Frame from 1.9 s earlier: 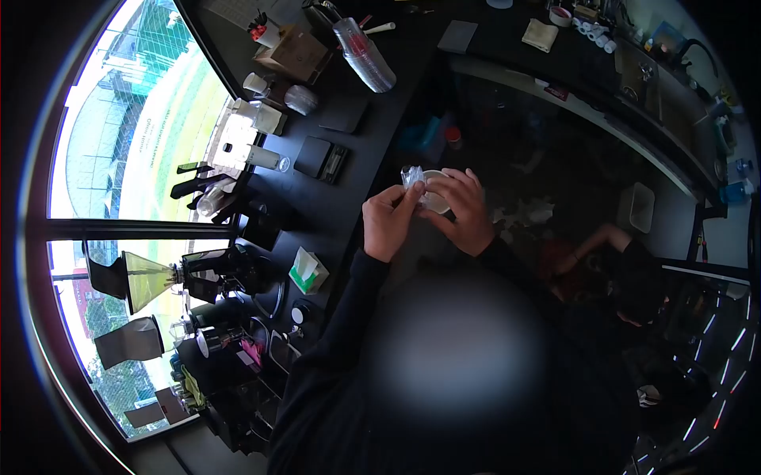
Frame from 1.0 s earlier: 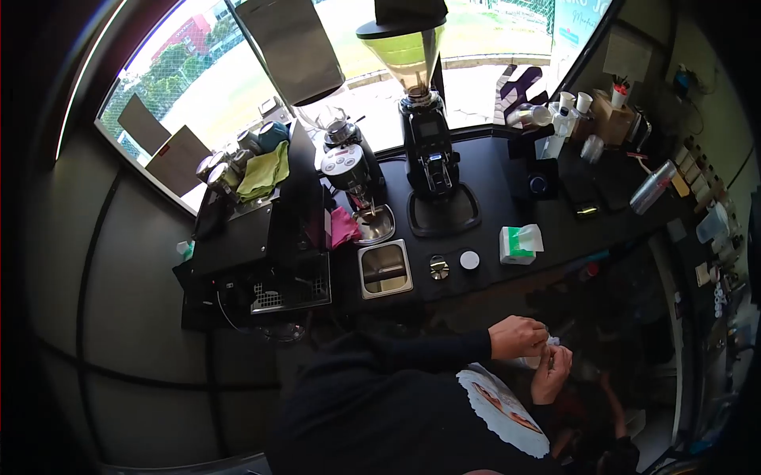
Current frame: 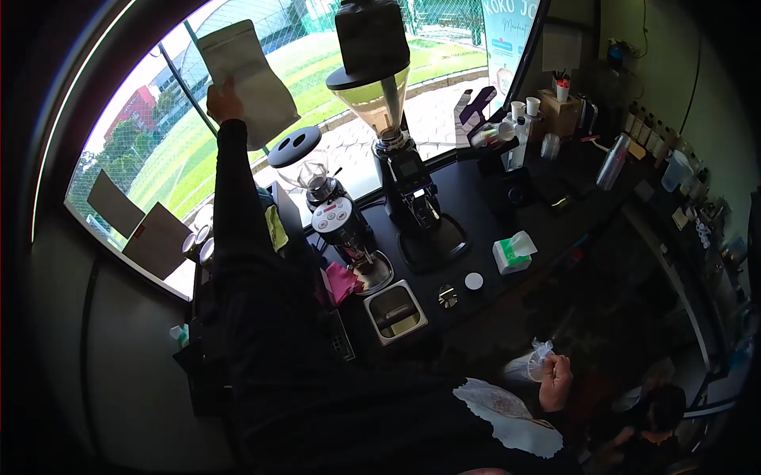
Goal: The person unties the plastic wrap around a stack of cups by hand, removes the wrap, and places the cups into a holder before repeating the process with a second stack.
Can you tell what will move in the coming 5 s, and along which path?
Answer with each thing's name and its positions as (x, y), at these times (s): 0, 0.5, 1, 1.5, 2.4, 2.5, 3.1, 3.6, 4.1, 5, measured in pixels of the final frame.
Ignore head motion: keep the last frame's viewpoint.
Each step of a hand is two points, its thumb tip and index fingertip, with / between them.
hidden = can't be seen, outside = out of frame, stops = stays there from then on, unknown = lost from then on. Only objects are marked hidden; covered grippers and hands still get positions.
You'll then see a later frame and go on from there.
stack of white paper cups in plastic wrap: (528, 367) (521, 368) (539, 375) (536, 387) (525, 385) (530, 387) (502, 393) (528, 359) stops
grey coffee bean pouch: (250, 83) (261, 101) (270, 100) (272, 107) stops
left hand: (230, 81)/(222, 93) (246, 93)/(240, 107) (426, 143)/(416, 150) (536, 378)/(534, 372) (517, 375)/(517, 373) (526, 374)/(527, 369) (485, 382)/(484, 384) (520, 366)/(521, 368) (523, 364)/(516, 363) (519, 370)/(517, 367)
right hand: (545, 362)/(545, 363) (546, 363)/(545, 363) (540, 367)/(539, 364) (533, 379)/(532, 375) (516, 376)/(515, 375) (516, 375)/(515, 375) (501, 387)/(507, 384) (525, 377)/(535, 366) (527, 370)/(532, 366) (522, 377)/(528, 371)

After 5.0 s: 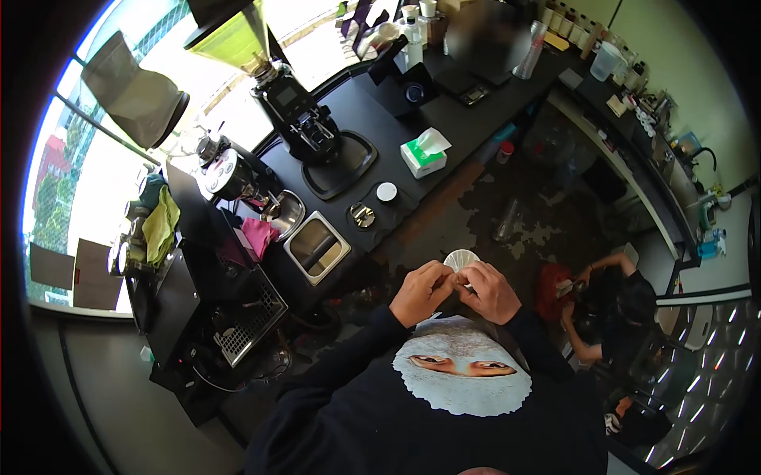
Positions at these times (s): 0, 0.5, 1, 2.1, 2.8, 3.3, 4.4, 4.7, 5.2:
stack of white paper cups in plastic wrap: (460, 266) (451, 273) (460, 273) (466, 266) (471, 276) (461, 282) (463, 293) (459, 282) (503, 222)
left hand: (453, 280)/(450, 277) (458, 280)/(454, 278) (460, 290)/(458, 282) (455, 279)/(456, 275) (460, 256)/(460, 250) (467, 265)/(467, 252) (471, 255)/(464, 251) (466, 243)/(461, 244) (489, 166)/(486, 131)
right hand: (459, 288)/(464, 279) (464, 288)/(465, 275) (464, 292)/(467, 281) (462, 278)/(464, 265) (482, 256)/(486, 257) (485, 252)/(484, 252) (479, 245)/(471, 234) (441, 309)/(467, 245) (511, 238)/(503, 176)

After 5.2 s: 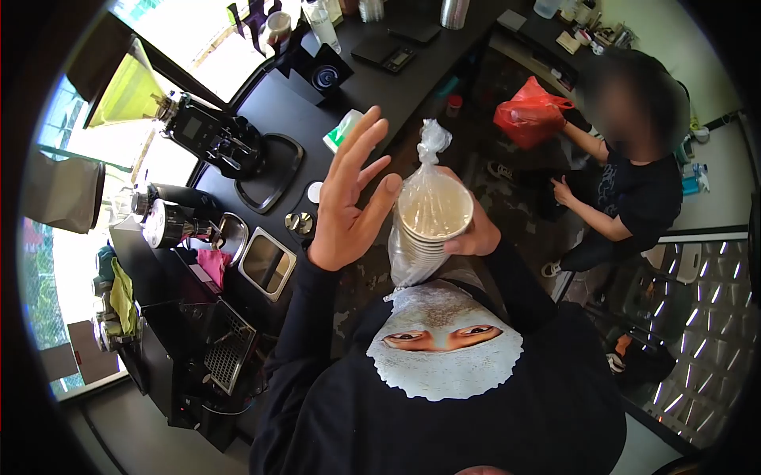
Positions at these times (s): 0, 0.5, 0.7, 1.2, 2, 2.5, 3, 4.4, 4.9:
stack of white paper cups in plastic wrap: (426, 226) (429, 251) (419, 266) (403, 277) (392, 263) (397, 275) (393, 276) (440, 109) (512, 108)
left hand: (386, 171)/(374, 128) (373, 212)/(379, 141) (346, 205)/(330, 184) (318, 244)/(323, 223) (374, 262)/(377, 254) (385, 287)/(388, 274) (391, 279)/(393, 269) (436, 118)/(433, 119) (514, 112)/(509, 111)
right hand: (436, 247)/(421, 165) (478, 153)/(364, 229) (473, 164)/(357, 249) (453, 170)/(345, 235) (402, 264)/(407, 245) (399, 283)/(402, 273) (401, 281)/(403, 272) (442, 123)/(439, 121) (518, 118)/(511, 115)

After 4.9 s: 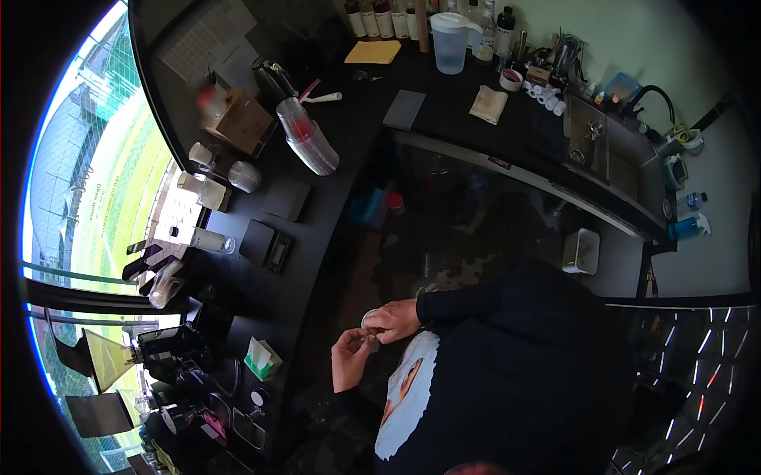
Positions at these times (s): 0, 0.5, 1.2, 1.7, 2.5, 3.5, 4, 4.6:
stack of white paper cups in plastic wrap: (373, 327) (443, 310) (495, 294) (546, 349) (578, 394) (576, 410) (586, 411) (579, 401)
left hand: (371, 339)/(368, 334) (442, 314)/(434, 310) (505, 297)/(496, 301) (550, 346)/(541, 349) (582, 391)/(573, 393) (582, 408)/(577, 403) (588, 412)/(583, 409) (586, 399)/(582, 396)
right hand: (381, 339)/(376, 332) (450, 310)/(443, 305) (509, 288)/(503, 287) (553, 339)/(548, 337) (582, 383)/(578, 384) (585, 394)/(579, 399) (591, 402)/(588, 405) (590, 390)/(586, 392)

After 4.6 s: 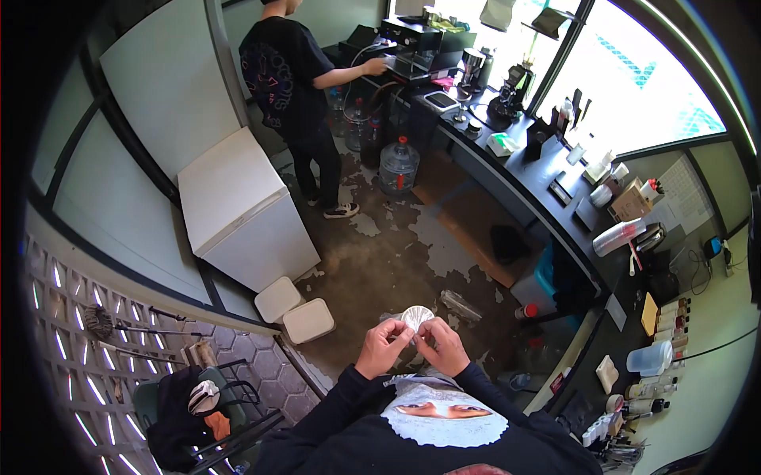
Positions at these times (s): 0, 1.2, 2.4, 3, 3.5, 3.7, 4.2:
stack of white paper cups in plastic wrap: (413, 324) (403, 318) (372, 338) (382, 313) (419, 289) (441, 284) (446, 281)
left hand: (410, 333)/(409, 333) (408, 341)/(405, 340) (385, 358)/(382, 359) (391, 327)/(387, 327) (428, 300)/(423, 299) (442, 291)/(437, 290) (442, 287)/(440, 290)
right hand: (416, 342)/(423, 334) (424, 357)/(429, 346) (409, 366)/(410, 364) (401, 345)/(407, 316) (420, 315)/(431, 272) (432, 310)/(444, 264) (441, 306)/(441, 258)

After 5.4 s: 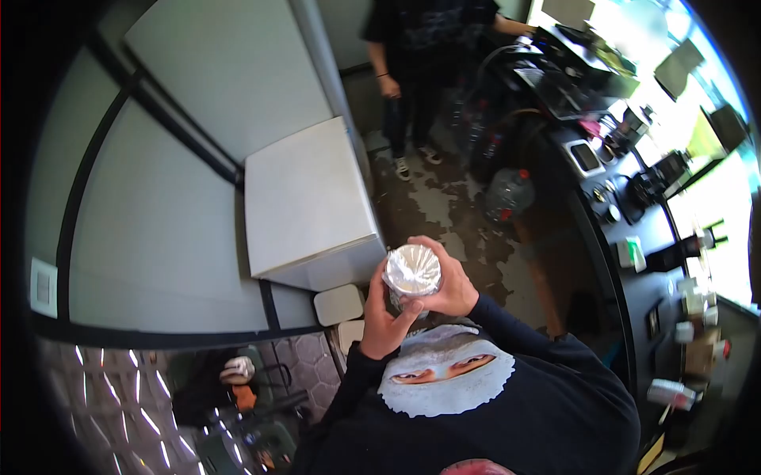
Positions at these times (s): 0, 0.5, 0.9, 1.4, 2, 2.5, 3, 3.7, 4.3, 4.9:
stack of white paper cups in plastic wrap: (411, 277) (313, 151) (260, 99) (234, 116) (231, 111) (239, 114) (242, 114) stops
left hand: (416, 302)/(389, 263) (321, 161)/(262, 148) (227, 81)/(186, 63) (215, 81)/(218, 81) (214, 93)/(214, 73) (236, 83)/(223, 85) (225, 79)/(231, 89) (223, 93)/(225, 88) (225, 94)/(230, 83) (221, 96)/(220, 90)
right hand: (405, 302)/(413, 241) (304, 175)/(296, 110) (241, 111)/(248, 67) (230, 97)/(229, 73) (232, 89)/(230, 74) (238, 90)/(237, 83) (235, 95)/(237, 80) (242, 92)/(244, 80) (242, 90)/(247, 77) (236, 96)/(238, 79)

